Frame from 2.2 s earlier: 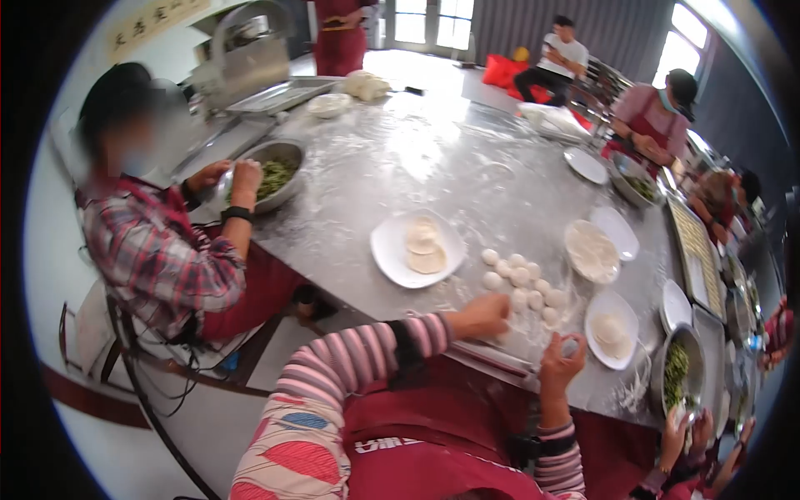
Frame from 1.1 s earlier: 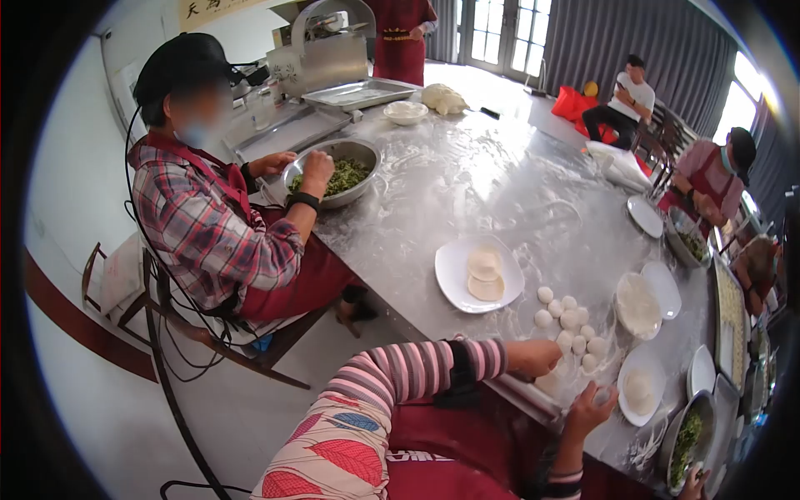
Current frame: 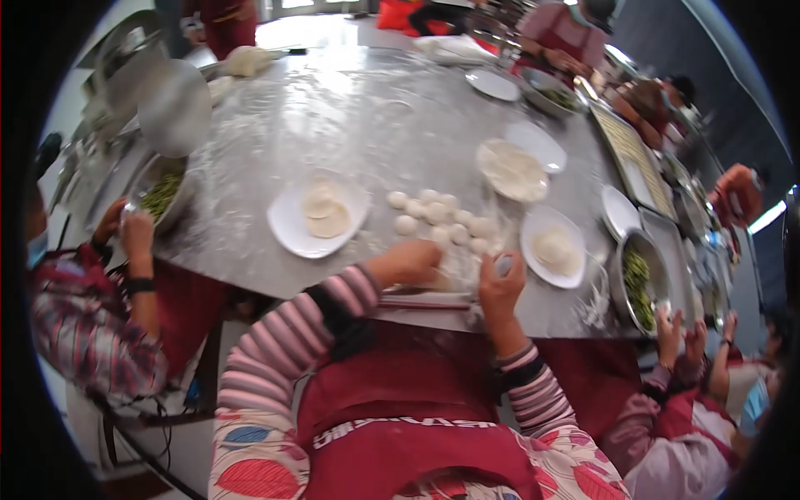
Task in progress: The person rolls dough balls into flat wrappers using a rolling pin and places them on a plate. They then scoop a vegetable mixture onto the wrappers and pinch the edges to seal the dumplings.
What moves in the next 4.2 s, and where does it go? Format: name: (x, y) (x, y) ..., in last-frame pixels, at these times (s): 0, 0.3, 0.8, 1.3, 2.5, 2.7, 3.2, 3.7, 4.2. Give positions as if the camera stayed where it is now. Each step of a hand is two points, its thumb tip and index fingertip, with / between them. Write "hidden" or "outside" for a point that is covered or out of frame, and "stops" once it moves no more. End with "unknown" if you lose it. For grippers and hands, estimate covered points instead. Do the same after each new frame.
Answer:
rolling pin with upright handle: (428, 300) (433, 314) (432, 285) (432, 296) (430, 280) (422, 304) (413, 311) (427, 310) (429, 317)
dough piece: (450, 270) (462, 281) (449, 265) (451, 276) (445, 260) (446, 286) (318, 197) stops
dough piece: (440, 235) (440, 235) (440, 235) (440, 235) (440, 235) (440, 235) (440, 235) (433, 267) (436, 292)
left hand: (433, 277)/(428, 272) (460, 267)/(456, 263) (445, 265)/(437, 265) (442, 271)/(439, 268) (439, 259)/(434, 259) (438, 279)/(433, 273) (390, 214)/(389, 210) (433, 262)/(424, 255) (442, 280)/(436, 270)
right hand: (487, 255)/(501, 255) (488, 284)/(503, 286) (483, 230)/(496, 228) (489, 245)/(502, 244) (484, 233)/(496, 231) (488, 261)/(501, 263) (490, 276)/(504, 276) stops

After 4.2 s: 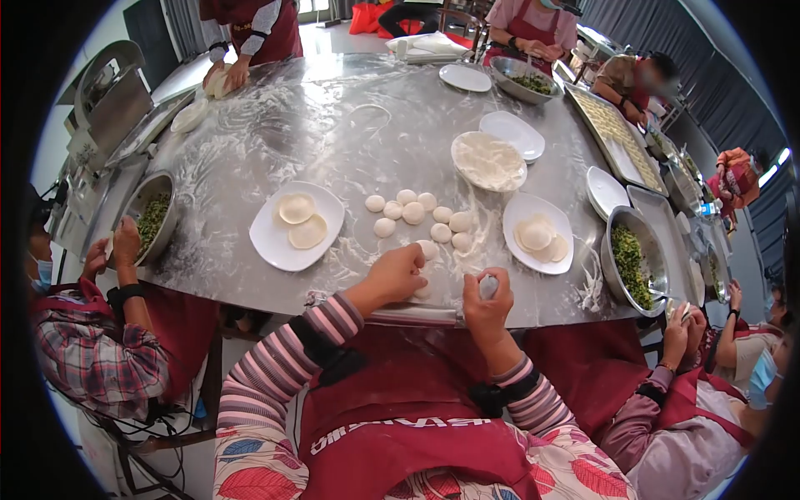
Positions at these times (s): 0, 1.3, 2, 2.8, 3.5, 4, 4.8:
rolling pin with upright handle: (410, 316) (405, 311) (408, 286) (413, 287) (408, 291) (390, 312) (407, 308)
dough piece: (420, 291) (422, 287) (431, 264) (435, 270) (427, 271) (358, 247) (302, 228)
left hand: (423, 278)/(416, 269) (413, 276)/(413, 270) (426, 265)/(420, 264) (429, 265)/(426, 262) (415, 268)/(418, 265) (349, 245)/(346, 229) (418, 266)/(411, 259)
right hand: (470, 275)/(486, 272) (464, 247)/(476, 244) (459, 227)/(472, 222) (463, 229)/(474, 227) (462, 238)/(474, 232) (469, 267)/(482, 266) (466, 267)/(481, 265)

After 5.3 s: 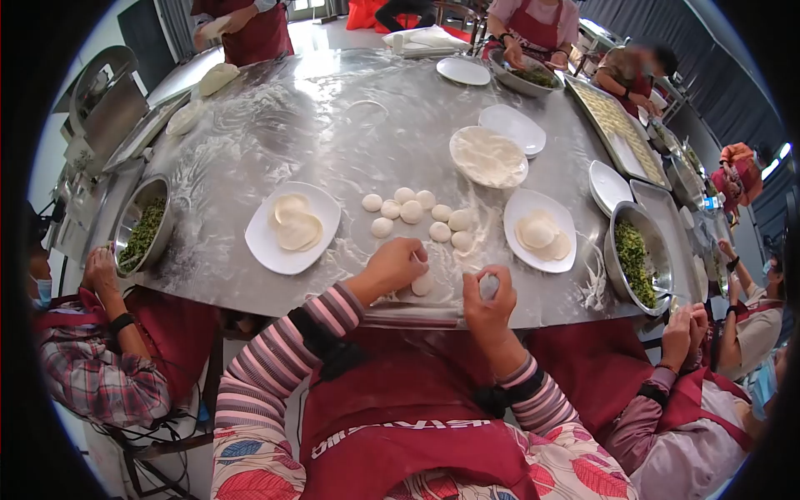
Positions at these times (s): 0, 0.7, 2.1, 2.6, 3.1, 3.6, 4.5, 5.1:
rolling pin with upright handle: (406, 317) (414, 293) (404, 317) (408, 301) (411, 285) (404, 286) (403, 321) (410, 298)
dough piece: (422, 282) (434, 271) (424, 287) (430, 277) (433, 265) (421, 264) (301, 231) (301, 231)
dough piece: (381, 227) (381, 227) (381, 227) (381, 227) (381, 227) (381, 227) (388, 239) (423, 277)
left hand: (424, 269)/(417, 263) (432, 267)/(426, 262) (416, 277)/(413, 273) (423, 275)/(419, 272) (425, 262)/(422, 259) (409, 262)/(408, 259) (400, 237)/(390, 230) (415, 273)/(414, 270)
right hand: (467, 274)/(483, 271) (463, 235)/(478, 231) (468, 272)/(485, 267) (464, 246)/(479, 242) (458, 226)/(473, 222) (457, 225)/(472, 219) (473, 284)/(488, 282) (466, 241)/(480, 240)

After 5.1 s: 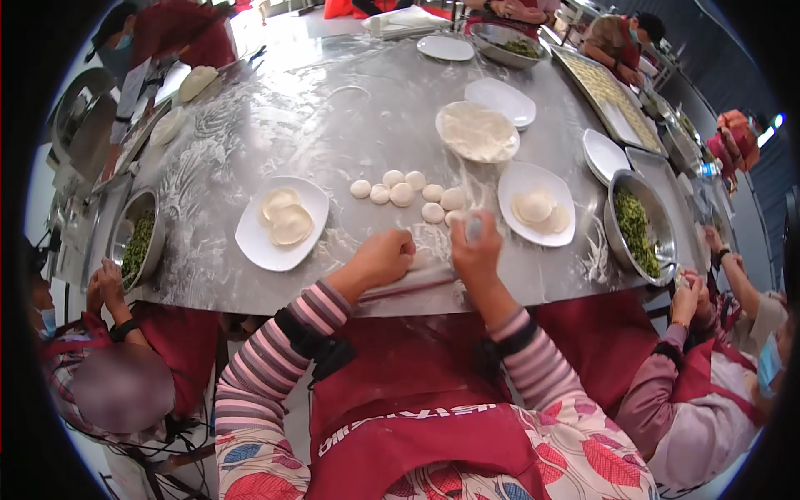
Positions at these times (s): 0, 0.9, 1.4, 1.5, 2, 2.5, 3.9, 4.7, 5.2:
rolling pin with upright handle: (404, 282) (398, 271) (397, 265) (397, 278) (400, 299) (398, 305) (407, 304) (398, 271) (397, 269)
dough piece: (418, 260) (414, 250) (414, 245) (417, 255) (411, 266) (409, 275) (289, 207) stops
dough piece: (452, 219) (452, 219) (452, 219) (452, 219) (452, 219) (452, 219) (432, 220) (416, 247) (415, 246)
left hand: (408, 256)/(407, 254) (408, 251)/(405, 248) (407, 244)/(404, 240) (404, 249)/(401, 246) (403, 255)/(400, 252) (400, 255)/(398, 256) (431, 240)/(430, 229) (408, 252)/(405, 247) (406, 246)/(402, 242)
right hand: (457, 219)/(471, 217) (446, 203)/(459, 197) (446, 196)/(460, 189) (452, 210)/(466, 204) (462, 244)/(474, 239) (463, 254)/(479, 247) (464, 256)/(481, 251) (445, 201)/(460, 195) (445, 202)/(460, 195)

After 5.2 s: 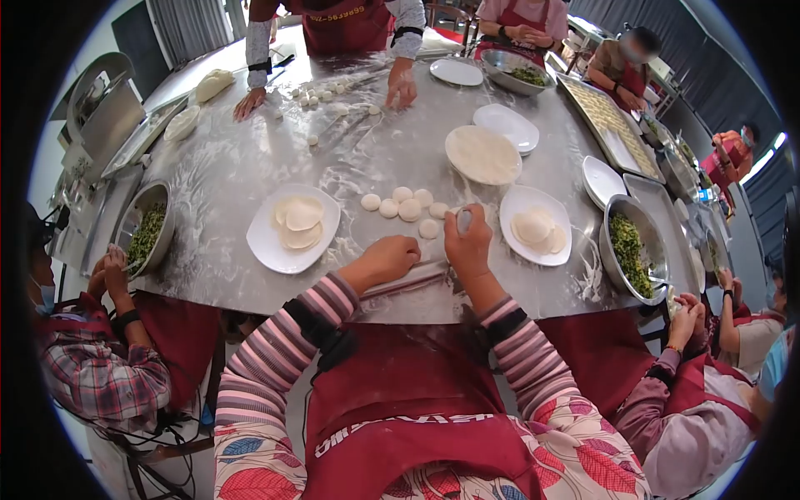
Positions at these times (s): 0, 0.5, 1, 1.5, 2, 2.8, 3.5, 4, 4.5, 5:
rolling pin with upright handle: (404, 279) (407, 278) (409, 285) (407, 296) (403, 300) (412, 312) (402, 306) (403, 307) (406, 293) (404, 283)
dough piece: (421, 259) (422, 256) (423, 265) (423, 271) (425, 274) (298, 220) stops
dough piece: (429, 229) (429, 229) (429, 229) (429, 229) (429, 229) (431, 226) (414, 275) (418, 280) (423, 271) (421, 263)
left hand: (413, 259)/(409, 255) (415, 259)/(411, 255) (416, 261)/(410, 258) (415, 264)/(411, 260) (411, 269)/(405, 263) (434, 228)/(429, 222) (406, 266)/(403, 262) (404, 270)/(401, 269) (409, 270)/(406, 265) (411, 262)/(410, 258)
right hand: (452, 219)/(466, 213) (450, 214)/(464, 209) (456, 224)/(470, 219) (461, 244)/(475, 240) (463, 249)/(478, 245) (466, 272)/(483, 268) (463, 244)/(476, 241) (463, 259)/(479, 255) (459, 237)/(474, 231) (453, 222)/(468, 215)

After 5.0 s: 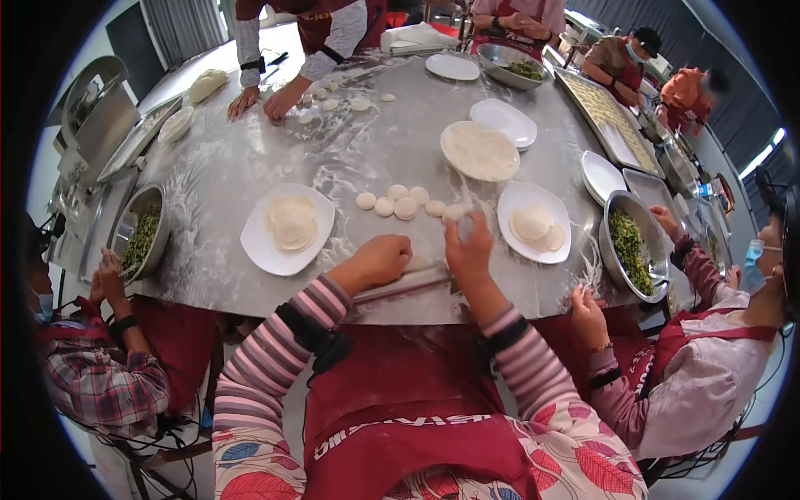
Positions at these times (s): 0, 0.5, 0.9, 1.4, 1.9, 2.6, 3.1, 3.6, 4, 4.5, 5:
rolling pin with upright handle: (400, 284) (404, 280) (406, 288) (404, 283) (386, 314) (433, 298) (420, 307) (411, 291) (410, 297) (407, 296) (411, 304)
dough piece: (418, 262) (422, 260) (425, 264) (421, 263) (359, 249) (291, 223) stops
dough piece: (452, 212) (452, 212) (452, 212) (452, 212) (452, 212) (457, 217) (410, 274) (412, 269) (409, 273) stops
left hand: (407, 262)/(406, 257) (416, 262)/(410, 255) (415, 265)/(408, 261) (409, 264)/(407, 259) (351, 250)/(344, 234) (460, 230)/(466, 222) (409, 268)/(404, 262) (414, 269)/(408, 261) (404, 272)/(399, 267) stops
right hand: (450, 221)/(465, 214) (449, 217)/(463, 210) (453, 230)/(468, 225) (450, 222)/(464, 215) (465, 272)/(479, 270) (469, 271)/(485, 265) (462, 252)/(480, 243) (453, 227)/(470, 219) (459, 240)/(475, 232) (455, 237)/(472, 228) (461, 241)/(477, 233)

